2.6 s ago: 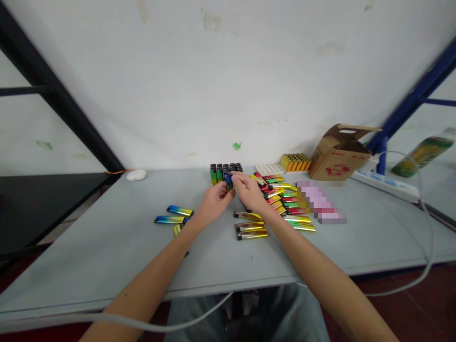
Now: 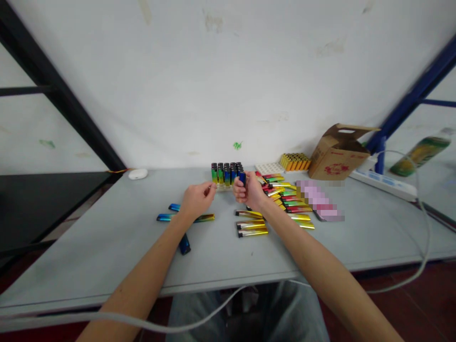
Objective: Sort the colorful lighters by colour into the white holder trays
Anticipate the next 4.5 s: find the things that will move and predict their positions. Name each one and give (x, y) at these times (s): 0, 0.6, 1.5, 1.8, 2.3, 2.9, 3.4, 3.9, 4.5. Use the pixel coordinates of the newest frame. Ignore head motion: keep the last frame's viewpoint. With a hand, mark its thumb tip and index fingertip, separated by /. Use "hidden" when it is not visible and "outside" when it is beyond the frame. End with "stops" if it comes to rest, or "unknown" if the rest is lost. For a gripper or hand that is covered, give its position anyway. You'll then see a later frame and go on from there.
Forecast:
blue and yellow gradient lighter: (242, 183) (238, 185) (235, 185) (231, 185) (223, 182) (229, 178) (224, 177) stops
left hand: (215, 187)/(216, 192) (215, 186)/(216, 192) (216, 187)/(216, 194) (221, 191)/(220, 196) (224, 190)/(222, 192) (223, 190)/(217, 187) (211, 188)/(210, 188) (212, 191)/(212, 190) (213, 191)/(212, 190)
right hand: (242, 170)/(243, 183) (236, 176)/(237, 188) (237, 178)/(229, 184) (228, 179)/(227, 181) (226, 182)/(226, 179) (233, 178)/(232, 173) (225, 180)/(222, 173) (224, 181)/(220, 176) (228, 178)/(221, 170)

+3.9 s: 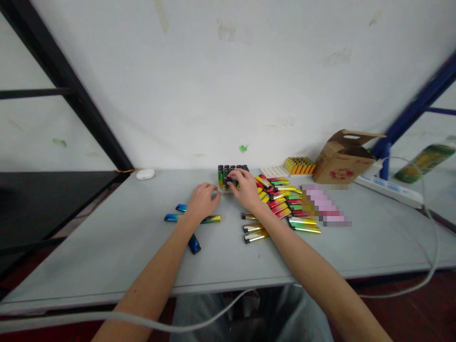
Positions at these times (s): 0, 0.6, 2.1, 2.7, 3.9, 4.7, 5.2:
blue and yellow gradient lighter: (207, 219) (207, 219) (207, 219) (209, 220) (243, 184) (254, 179) (257, 181)
left hand: (219, 193)/(218, 191) (219, 193)/(218, 191) (220, 192)/(219, 194) (209, 187)/(212, 187) (210, 188)/(212, 189) (212, 189)/(213, 190) (213, 184)/(213, 188)
right hand: (230, 183)/(227, 178) (234, 180)/(228, 172) (240, 183)/(235, 174) (222, 222)/(212, 217) (241, 181)/(235, 183) (251, 174)/(244, 178) (251, 176)/(246, 179)

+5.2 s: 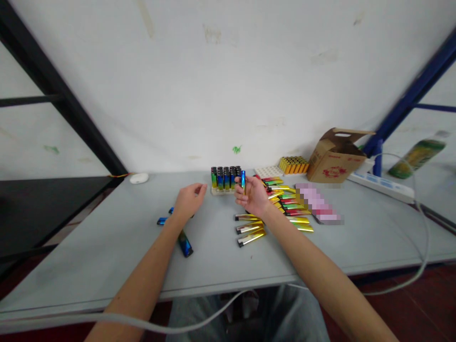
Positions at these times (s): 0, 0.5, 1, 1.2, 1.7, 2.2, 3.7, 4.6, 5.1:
blue and yellow gradient lighter: (244, 182) (230, 190) (229, 192) (229, 194) (228, 194) (228, 196) (229, 193) (243, 188) (243, 190)
left hand: (206, 186)/(207, 191) (224, 185)/(222, 186) (225, 187)/(222, 190) (225, 188)/(223, 190) (225, 189)/(223, 192) (226, 190)/(225, 194) (227, 188)/(225, 192) (208, 182)/(213, 189) (210, 184)/(213, 191)
right hand: (243, 177)/(237, 181) (228, 190)/(226, 179) (222, 196)/(222, 195) (222, 196)/(224, 198) (221, 197)/(224, 201) (220, 197)/(222, 202) (220, 195)/(223, 200) (243, 175)/(245, 193) (242, 176)/(245, 195)

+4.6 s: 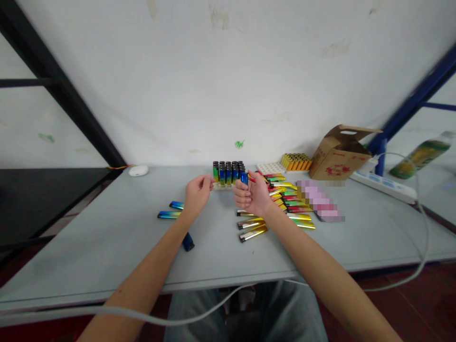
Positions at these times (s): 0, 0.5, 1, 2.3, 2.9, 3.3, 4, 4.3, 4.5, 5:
blue and yellow gradient lighter: (244, 183) (245, 185) (242, 186) (237, 185) (231, 185) (230, 185) (228, 173) (218, 176) stops
left hand: (210, 176)/(214, 183) (211, 179)/(214, 185) (214, 180)/(217, 187) (213, 180)/(216, 187) (213, 179)/(215, 188) (211, 178)/(214, 186) (200, 174)/(205, 182) stops
right hand: (246, 170)/(247, 188) (244, 171)/(248, 190) (239, 175)/(243, 189) (230, 181)/(230, 184) (229, 181)/(228, 175) (231, 181)/(227, 176) (219, 177)/(222, 167) (214, 177)/(214, 169) (213, 179)/(213, 172) (216, 174)/(215, 170)

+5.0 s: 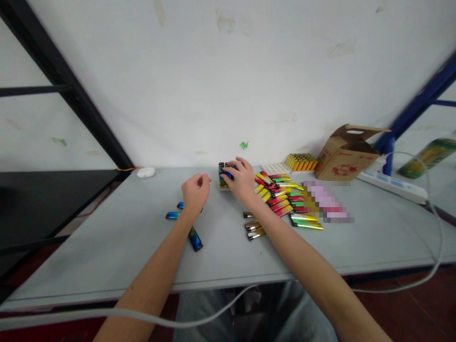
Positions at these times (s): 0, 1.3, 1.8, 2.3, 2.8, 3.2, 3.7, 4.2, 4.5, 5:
blue and yellow gradient lighter: (182, 205) (193, 208) (227, 201) (233, 186) (246, 179) (243, 182) (237, 191) stops
left hand: (206, 175)/(210, 182) (188, 179)/(193, 173) (198, 182)/(200, 180) (203, 180)/(204, 184) (208, 181)/(207, 186) (223, 181)/(222, 186) (232, 182)/(231, 184) (233, 187)/(230, 185) (233, 186)/(230, 188) (233, 186)/(230, 196)
right hand: (223, 175)/(221, 171) (206, 222)/(195, 211) (228, 207)/(226, 194) (233, 182)/(227, 184) (249, 179)/(245, 180) (245, 184)/(240, 185) (235, 190)/(226, 192) (233, 193)/(224, 195) (233, 195)/(225, 198) (234, 200)/(231, 200)

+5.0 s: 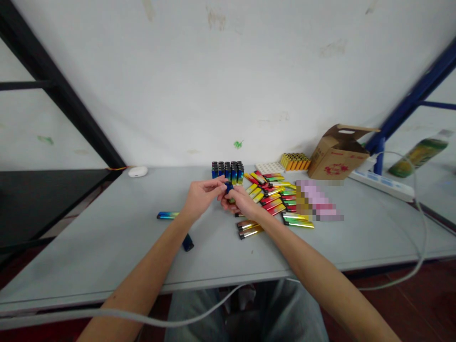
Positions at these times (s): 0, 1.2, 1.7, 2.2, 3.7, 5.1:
blue and yellow gradient lighter: (230, 192) (234, 185) (240, 181) (241, 184) (237, 183) (241, 172)
left hand: (225, 186)/(222, 196) (222, 178)/(221, 178) (213, 176)/(213, 177) (215, 178)/(213, 174) (215, 178)/(217, 183) (214, 176)/(218, 184)
right hand: (226, 199)/(223, 200) (229, 191)/(227, 191) (242, 167)/(239, 188) (239, 173)/(242, 188) (238, 171)/(235, 190) (240, 174)/(243, 159)

